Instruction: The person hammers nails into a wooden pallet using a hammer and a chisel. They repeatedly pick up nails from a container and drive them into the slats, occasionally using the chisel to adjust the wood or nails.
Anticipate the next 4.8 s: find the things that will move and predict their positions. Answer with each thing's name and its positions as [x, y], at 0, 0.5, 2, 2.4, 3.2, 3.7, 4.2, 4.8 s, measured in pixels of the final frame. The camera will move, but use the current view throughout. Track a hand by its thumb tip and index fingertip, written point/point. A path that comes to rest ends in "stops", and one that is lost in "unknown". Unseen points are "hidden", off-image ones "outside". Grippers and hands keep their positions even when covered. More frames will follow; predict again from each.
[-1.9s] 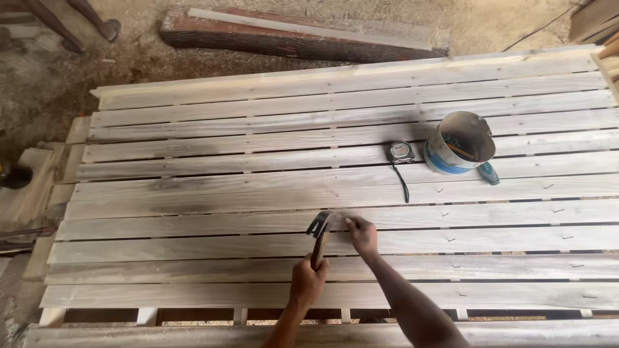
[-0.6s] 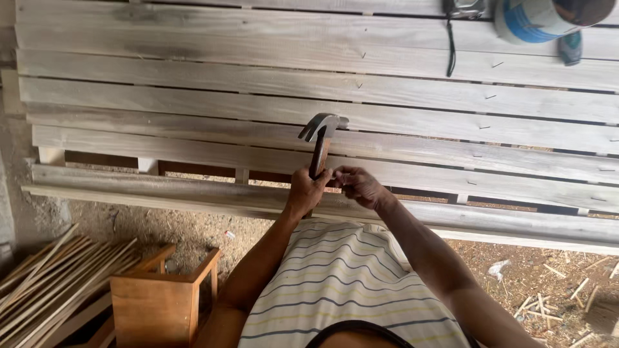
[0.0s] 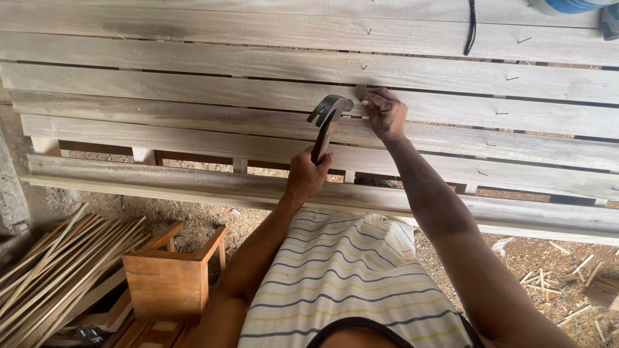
claw hammer: [327, 126] [342, 122] [331, 160] [337, 145] [317, 143] [325, 151] [340, 154] [330, 146]
small steel nail: hidden hidden hidden hidden [352, 143] [359, 131] [363, 131] hidden
left hand: [332, 154]/[327, 162] [339, 145]/[330, 150] [330, 195]/[324, 195] [336, 177]/[330, 178] [323, 175]/[319, 183] [328, 179]/[320, 186] [335, 175]/[328, 173] [335, 176]/[325, 176]
right hand: [364, 99]/[362, 95] [364, 101]/[359, 94] [333, 171]/[313, 169] [328, 156]/[316, 169] [358, 137]/[354, 139] [357, 130]/[359, 125] [364, 126]/[359, 131] [356, 139]/[350, 162]

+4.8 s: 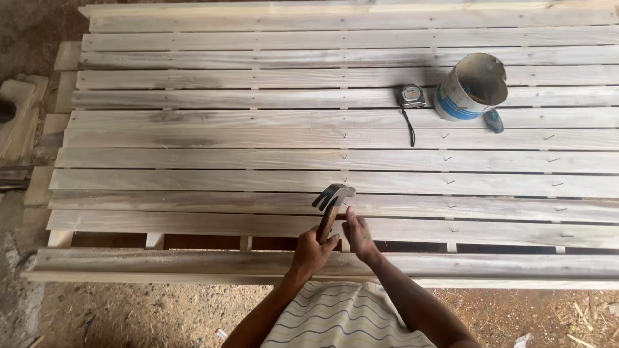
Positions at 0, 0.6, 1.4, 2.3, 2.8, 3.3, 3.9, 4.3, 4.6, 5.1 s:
claw hammer: [330, 211] [332, 225] [331, 236] [350, 249] [273, 228] [206, 230] [219, 211] [222, 183] [227, 153] [233, 131]
small steel nail: hidden hidden [373, 223] [358, 229] [350, 222] stops
small steel nail: hidden hidden hidden hidden hidden [253, 237] [249, 184] [256, 136] [246, 124] [247, 123]
left hand: [337, 236]/[327, 239] [339, 253]/[335, 244] [341, 263]/[335, 280] [346, 266]/[338, 274] [280, 249]/[273, 260] [207, 247]/[203, 253] [220, 232]/[217, 239] [224, 202]/[219, 212] [228, 174]/[224, 184] [230, 150]/[227, 158]
right hand: [350, 205]/[347, 231] [342, 234]/[329, 255] [368, 222]/[367, 221] [359, 232]/[356, 229] [376, 233]/[370, 226] [270, 236]/[267, 228] [265, 185]/[262, 183] [266, 139]/[265, 135] [254, 124]/[252, 124] [253, 128]/[247, 121]

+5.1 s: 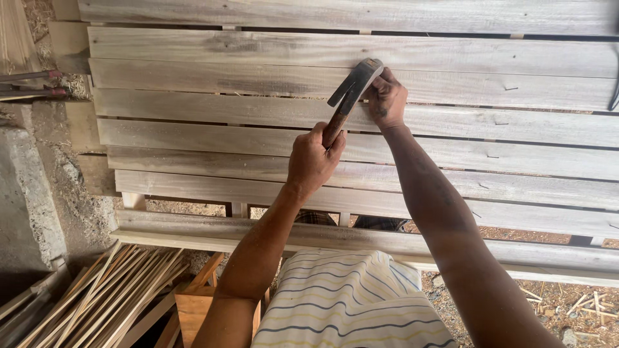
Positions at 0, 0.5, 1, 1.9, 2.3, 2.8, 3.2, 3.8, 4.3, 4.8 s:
claw hammer: [348, 97] [346, 101] [308, 141] [307, 141] [311, 140] [321, 136] [338, 135] [296, 152] [292, 149] [299, 148]
small steel nail: [371, 82] [368, 81] [359, 81] stops
small steel nail: hidden hidden [368, 114] [360, 106] [357, 109] [352, 113] [356, 111] hidden hidden hidden
left hand: [345, 132]/[336, 140] [342, 127]/[331, 135] [311, 165]/[305, 167] [313, 161]/[304, 167] [316, 161]/[309, 165] [328, 165]/[321, 174] [341, 160]/[328, 165] [308, 176]/[293, 191] [310, 164]/[293, 178] [321, 158]/[303, 166]
right hand: [365, 77]/[359, 68] [362, 83]/[358, 69] [375, 110]/[366, 106] [362, 101]/[361, 96] [365, 94]/[361, 100] [352, 112]/[348, 111] [349, 118]/[345, 106] [431, 107]/[449, 91] outside outside

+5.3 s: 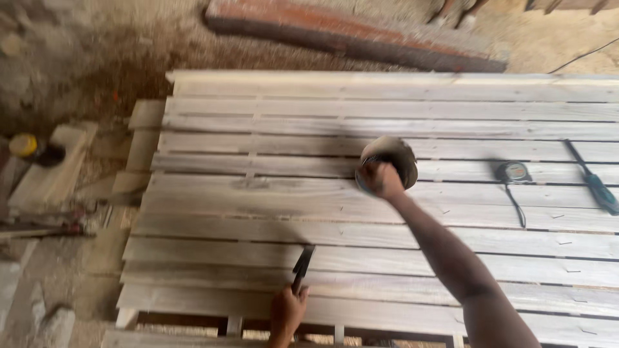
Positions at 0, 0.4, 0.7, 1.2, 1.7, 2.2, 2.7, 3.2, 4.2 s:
claw hammer: [302, 267] [304, 268] [303, 269] [304, 267] [302, 271] [300, 279] [309, 283] [324, 275] [294, 284]
blue and white nail can: [387, 166] [381, 181] stops
small steel nail: hidden hidden hidden hidden [378, 290] [366, 276] [346, 266] stops
left hand: [311, 285]/[299, 290] [309, 286]/[298, 291] [309, 286]/[297, 292] [311, 285]/[299, 298] [310, 291]/[304, 296] [308, 299]/[300, 305] [318, 306]/[309, 318] [329, 303]/[314, 310] [301, 302]/[289, 315]
right hand: [356, 166]/[364, 171] [356, 165]/[356, 166] [359, 171]/[360, 173] [396, 150]/[382, 154] [390, 270]/[383, 273] [367, 270]/[366, 264] [346, 259]/[343, 256] [343, 263]/[344, 252] [360, 317]/[355, 310]

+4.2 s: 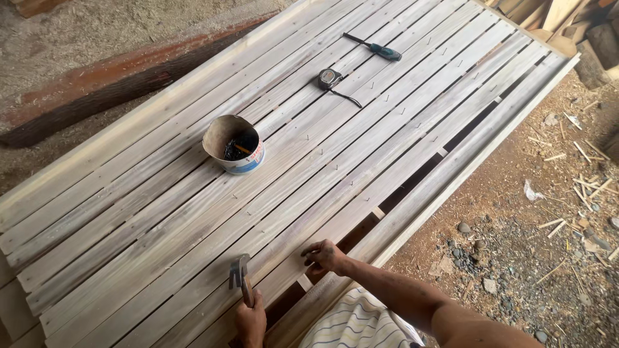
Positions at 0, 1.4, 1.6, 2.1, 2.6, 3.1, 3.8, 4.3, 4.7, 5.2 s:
claw hammer: [243, 279] [276, 265] [274, 270] [227, 269] [228, 273] [228, 272] [242, 253] [247, 251] [250, 255] [264, 254]
small steel nail: [305, 255] [284, 244] [280, 245] hidden hidden hidden hidden hidden hidden hidden
small steel nail: hidden hidden hidden hidden hidden hidden [265, 258] [274, 259] [275, 254] [292, 251]
left hand: [258, 286]/[258, 304] [287, 283]/[285, 294] [285, 284]/[282, 300] [237, 256]/[237, 275] [243, 271]/[243, 291] [242, 276]/[242, 298] [264, 260]/[260, 258] [273, 259]/[273, 261] [274, 261]/[271, 260] [280, 261]/[266, 246]
right hand: [305, 255]/[301, 254] [283, 254]/[275, 248] [286, 250]/[278, 247] [222, 138]/[219, 139] [228, 150]/[229, 148] [214, 136]/[216, 135] [265, 254]/[263, 257] [277, 257]/[275, 260] [276, 249]/[274, 251] [296, 232]/[296, 248]

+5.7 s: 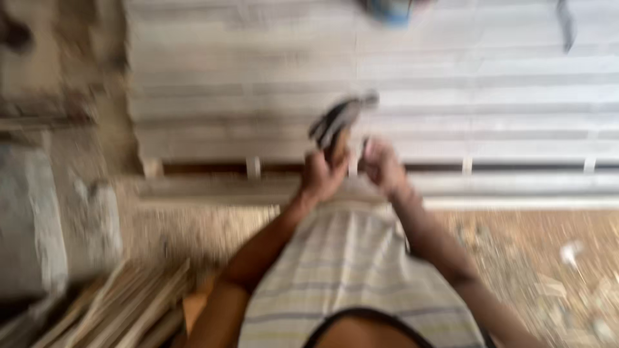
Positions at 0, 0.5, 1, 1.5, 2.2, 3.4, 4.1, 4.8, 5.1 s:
claw hammer: [339, 127] [318, 161] [343, 164] [330, 156] [313, 150] [211, 152] [220, 106] [227, 59] [238, 59]
small steel nail: [363, 141] [361, 147] [361, 152] hidden hidden [351, 145] stops
small steel nail: hidden hidden hidden hidden [359, 151] [274, 109] [281, 70] [257, 56] [258, 57]
left hand: [350, 152]/[344, 154] [324, 183]/[312, 194] [337, 180]/[325, 184] [332, 176]/[317, 179] [316, 174]/[302, 185] [217, 172]/[216, 182] [228, 127]/[223, 141] [231, 84]/[228, 98] [238, 81]/[234, 93]
right hand: [368, 143]/[372, 146] [359, 147]/[359, 144] [360, 152]/[360, 147] [354, 148]/[355, 134] [363, 153]/[359, 144] [278, 103]/[275, 105] [280, 65]/[279, 70] [257, 53]/[254, 47] [255, 53]/[253, 49]

